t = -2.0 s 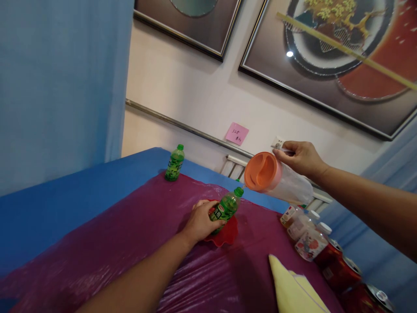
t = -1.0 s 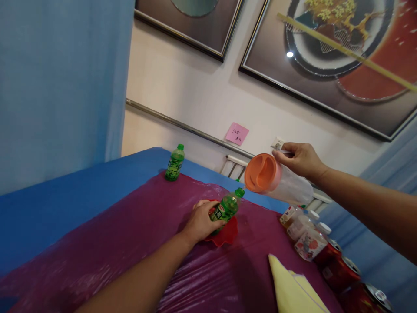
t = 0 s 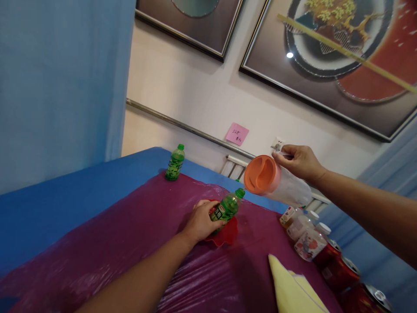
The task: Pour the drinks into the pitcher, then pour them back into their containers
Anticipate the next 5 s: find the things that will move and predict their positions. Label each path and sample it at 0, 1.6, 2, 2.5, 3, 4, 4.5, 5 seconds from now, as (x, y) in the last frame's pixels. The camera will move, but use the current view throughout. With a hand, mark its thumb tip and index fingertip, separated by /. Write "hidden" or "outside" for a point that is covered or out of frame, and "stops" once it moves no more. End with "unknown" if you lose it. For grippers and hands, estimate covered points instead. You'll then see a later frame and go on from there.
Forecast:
clear pitcher with orange lid: (276, 180) (270, 211) stops
green tea bottle: (227, 208) (220, 205) (222, 209) (239, 216) (338, 251) (337, 257) stops
left hand: (224, 223)/(221, 203) (223, 216)/(217, 200) (224, 220)/(219, 203) (235, 229)/(231, 205) (231, 213)/(224, 200) (225, 219)/(226, 211) (215, 217)/(219, 209) unknown
right hand: (273, 155)/(289, 163) (307, 206)/(303, 204) (241, 186)/(245, 170) (240, 222)/(246, 204) (339, 240)/(356, 249) (285, 244)/(290, 228) (173, 160)/(186, 151) (171, 160)/(182, 157)

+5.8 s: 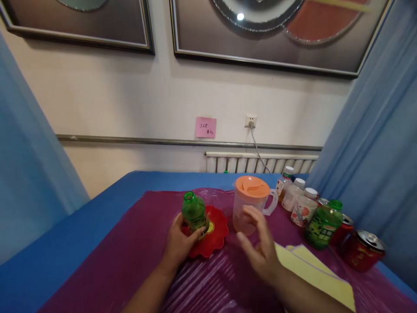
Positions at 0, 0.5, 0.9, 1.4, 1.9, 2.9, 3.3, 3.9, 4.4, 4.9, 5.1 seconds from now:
clear pitcher with orange lid: (249, 204) (249, 204) (242, 191) (231, 170) (225, 171) stops
green tea bottle: (195, 216) (199, 213) (200, 215) (203, 218) (203, 218) stops
left hand: (203, 226)/(194, 215) (204, 228)/(196, 216) (203, 230)/(195, 216) (203, 235)/(197, 215) (204, 237)/(198, 216) (205, 238)/(198, 216) stops
right hand: (238, 234)/(244, 209) (272, 193)/(270, 202) unknown

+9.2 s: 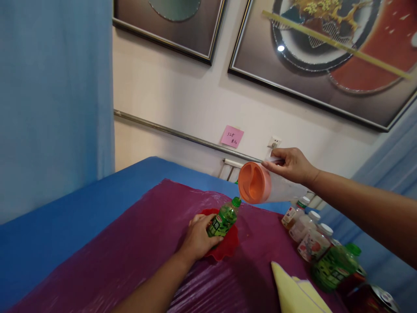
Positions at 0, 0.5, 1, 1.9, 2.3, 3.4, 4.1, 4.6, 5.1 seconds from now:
clear pitcher with orange lid: (268, 182) (268, 181) (267, 182) (263, 183) (260, 183) hidden (266, 203) stops
green tea bottle: (224, 220) (225, 220) (225, 220) (225, 221) (224, 221) (221, 215) (223, 213) (237, 223) (371, 281)
left hand: (220, 240)/(218, 217) (220, 240)/(219, 217) (220, 240)/(219, 218) (220, 239)/(218, 217) (219, 239)/(218, 216) (218, 232)/(215, 211) (220, 227)/(213, 208) (233, 239)/(226, 211) (227, 222)/(222, 206)
right hand: (263, 163)/(281, 166) (263, 162)/(282, 165) (262, 165)/(280, 168) (256, 171)/(273, 171) (249, 175)/(264, 171) unknown

